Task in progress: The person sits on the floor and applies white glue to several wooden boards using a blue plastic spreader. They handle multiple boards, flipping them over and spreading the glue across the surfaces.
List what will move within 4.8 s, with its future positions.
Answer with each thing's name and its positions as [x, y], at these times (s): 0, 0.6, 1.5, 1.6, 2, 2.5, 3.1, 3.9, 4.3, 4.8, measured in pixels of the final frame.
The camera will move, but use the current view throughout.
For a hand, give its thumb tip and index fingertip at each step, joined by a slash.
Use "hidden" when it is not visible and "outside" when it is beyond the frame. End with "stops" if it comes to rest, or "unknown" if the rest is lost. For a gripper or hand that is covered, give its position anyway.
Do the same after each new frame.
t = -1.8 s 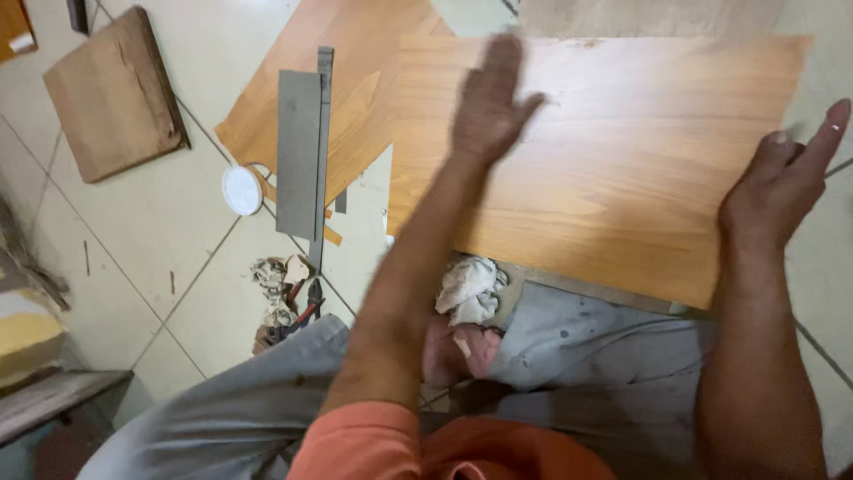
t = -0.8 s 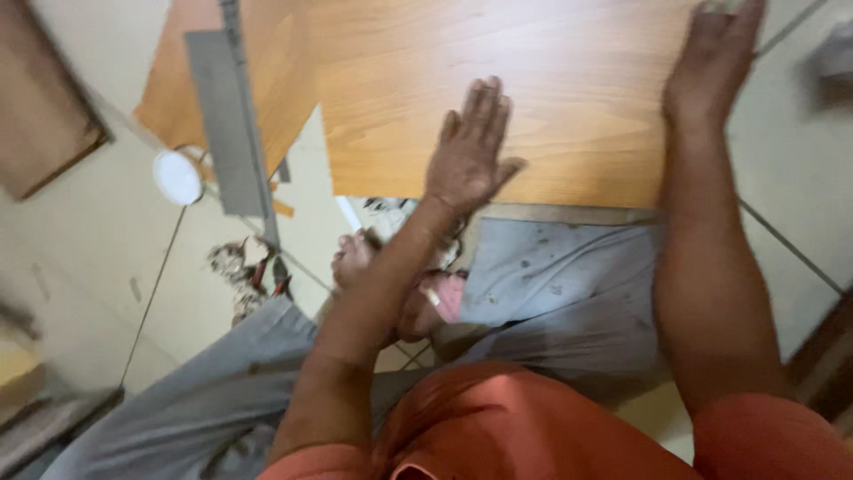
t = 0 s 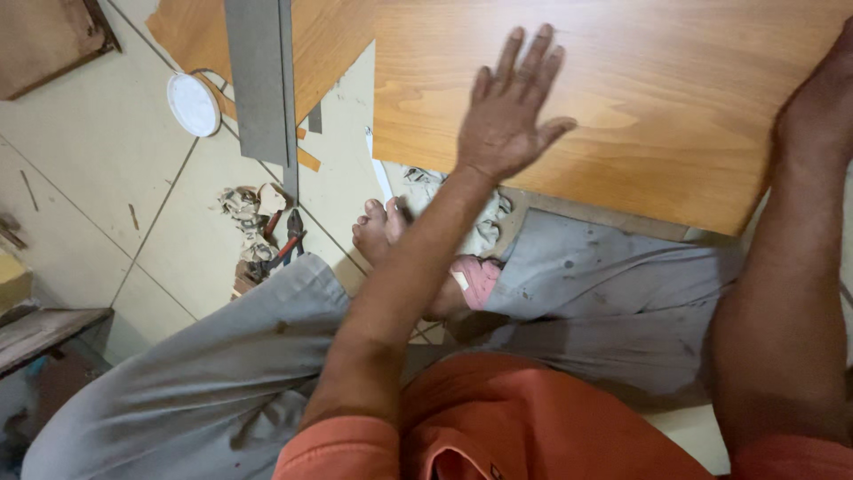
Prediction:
left hand: [576, 126]/[562, 46] [561, 160]/[553, 82] [708, 230]/[735, 129] [715, 224]/[737, 119] [690, 229]/[723, 124] [730, 197]/[728, 81] [778, 94]/outside outside outside [758, 3]/outside
right hand: outside/[815, 11] [842, 36]/[828, 35] [787, 30]/[762, 39] [795, 26]/[791, 12] [775, 33]/outside [766, 28]/outside outside [827, 19]/outside [835, 13]/outside outside

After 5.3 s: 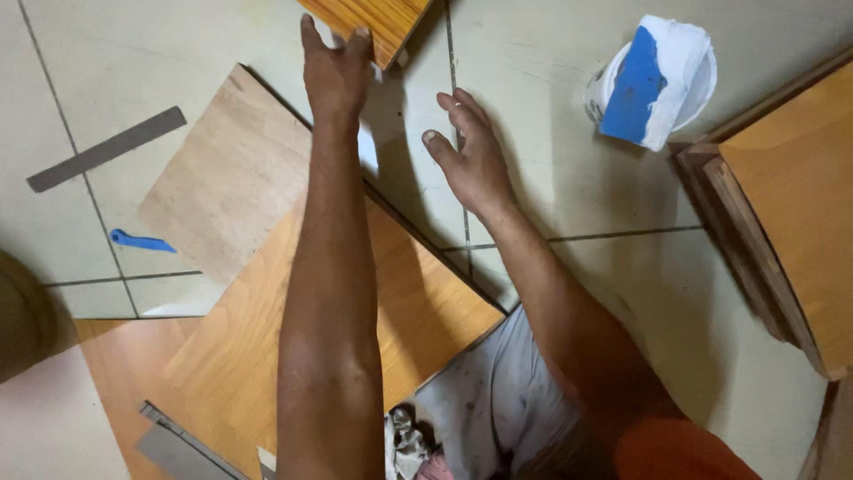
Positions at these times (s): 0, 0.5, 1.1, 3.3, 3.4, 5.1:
glossy striped board with short legs: [371, 24] [392, 60] [366, 24] hidden outside outside
left hand: [365, 23]/[297, 6] [404, 130]/[381, 113] [474, 60]/[454, 47] unknown
right hand: [429, 134]/[444, 95] [474, 106]/[506, 76] [458, 130]/[486, 82] [414, 168]/[430, 130] [396, 171]/[411, 127] [402, 159]/[403, 141]

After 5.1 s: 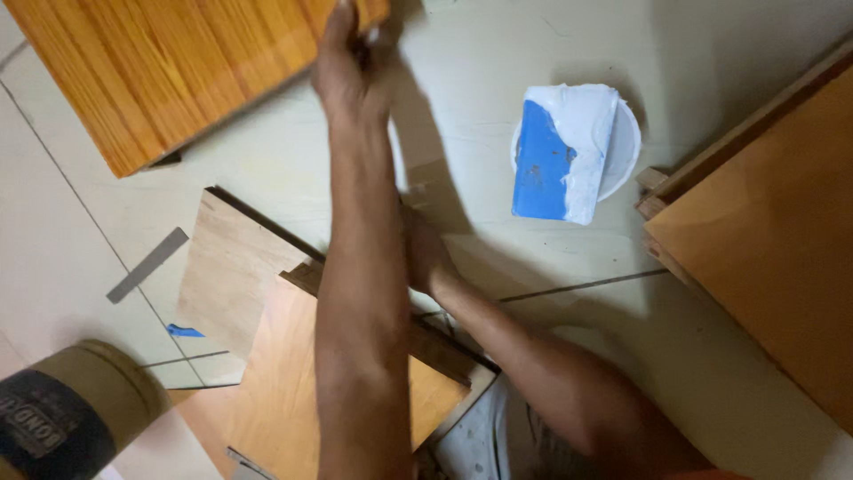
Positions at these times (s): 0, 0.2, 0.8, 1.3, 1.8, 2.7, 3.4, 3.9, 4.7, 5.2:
glossy striped board with short legs: [180, 53] [214, 89] [163, 197] [160, 225] [156, 225] [159, 233] [180, 168] [353, 162] [225, 128] [225, 128]
left hand: [334, 3]/[347, 1] [318, 105]/[328, 95] [112, 259]/[137, 244] [102, 296]/[141, 262] [100, 304]/[127, 272] [135, 333]/[144, 300] [236, 226]/[238, 206] [366, 161]/[336, 147] [327, 307]/[286, 292] [281, 380]/[245, 380]
right hand: [371, 233]/[374, 211] [376, 233]/[381, 211] [374, 273]/[367, 258] [372, 276]/[364, 253] [371, 276]/[367, 250] [369, 268]/[366, 247] [371, 255]/[368, 233] [393, 241]/[394, 221] [362, 241]/[350, 191] [355, 225]/[343, 171]

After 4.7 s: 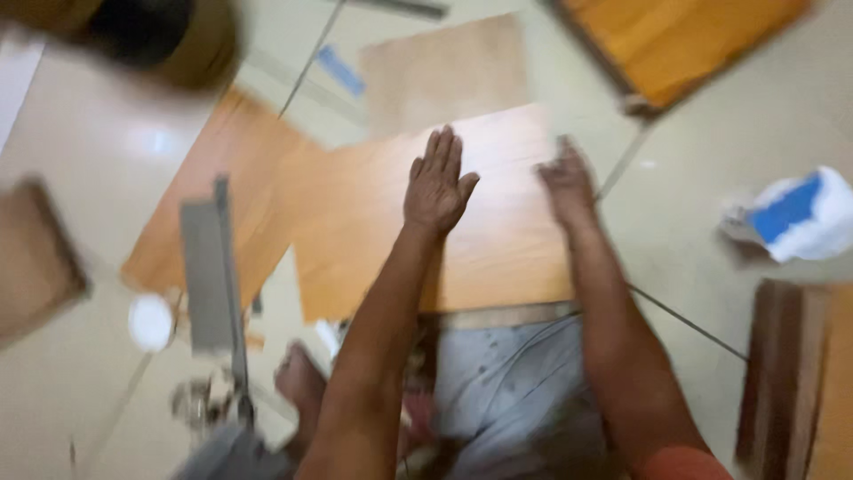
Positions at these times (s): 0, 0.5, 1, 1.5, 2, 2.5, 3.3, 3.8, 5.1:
left hand: [477, 175]/[455, 137] [368, 183]/[332, 154] [449, 258]/[424, 223] [390, 252]/[362, 223] [448, 263]/[428, 226] [482, 217]/[451, 183] [366, 204]/[329, 178] [353, 186]/[307, 159] [323, 278]/[303, 265]
right hand: [534, 167]/[562, 134] [560, 152]/[592, 119] [467, 215]/[490, 177] [516, 227]/[550, 188] [503, 231]/[536, 188] [512, 238]/[540, 195] [511, 237]/[541, 194] [513, 238]/[542, 196] [488, 242]/[522, 199]

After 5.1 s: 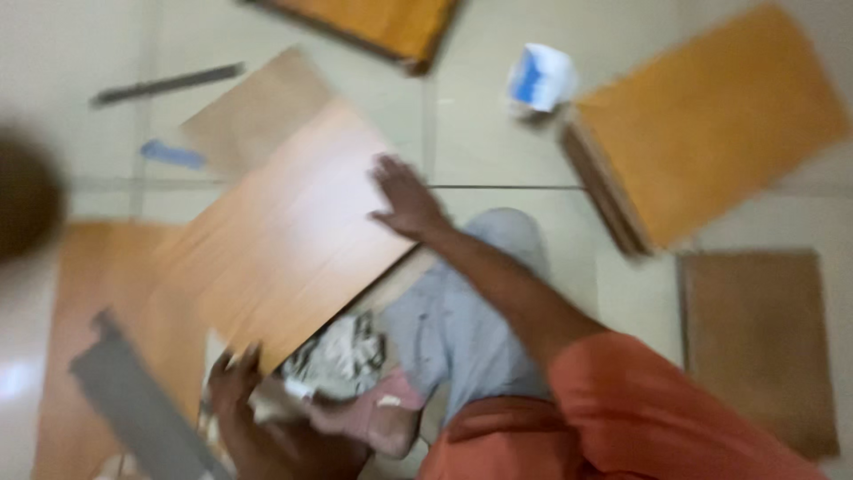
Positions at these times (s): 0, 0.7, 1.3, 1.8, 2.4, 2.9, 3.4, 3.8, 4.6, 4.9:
left hand: [258, 343]/[234, 348] [262, 343]/[238, 346] [262, 330]/[239, 336] [268, 333]/[264, 339] [267, 332]/[268, 333] [264, 333]/[268, 333] [256, 343]/[271, 342] [256, 341]/[263, 344] [195, 358]/[210, 354] [181, 367]/[202, 352]
right hand: [370, 218]/[373, 172] [361, 257]/[361, 205] [526, 265]/[533, 237] [441, 240]/[437, 215] [436, 219]/[436, 193] [425, 208]/[438, 175] [416, 203]/[428, 172] [418, 186]/[440, 165] [351, 228]/[334, 218] [341, 223]/[329, 213]

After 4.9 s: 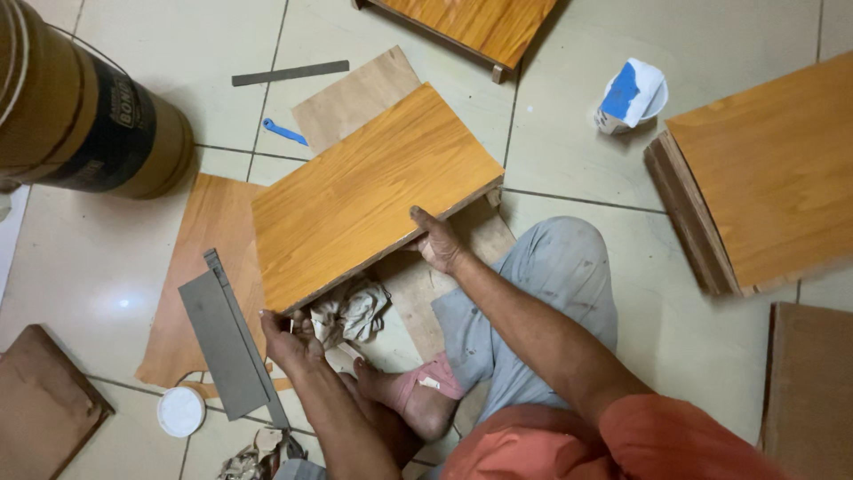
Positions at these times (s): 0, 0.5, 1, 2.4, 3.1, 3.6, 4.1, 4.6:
light wood-laminated board with short legs: [373, 197] [383, 170] outside hidden outside stops
orange wood-laminated board: [773, 171] [773, 171] [773, 171] [773, 171] [773, 171] [773, 171] [846, 176] [801, 216]
left hand: [260, 314]/[278, 306] [334, 278]/[328, 274] [450, 225]/[428, 206] [469, 245]/[444, 221] [463, 239]/[436, 215] [444, 254]/[428, 231] [441, 283]/[433, 265] [441, 281]/[429, 264]
right hand: [415, 211]/[405, 201] [437, 196]/[425, 185] [512, 29]/[509, 18] unknown

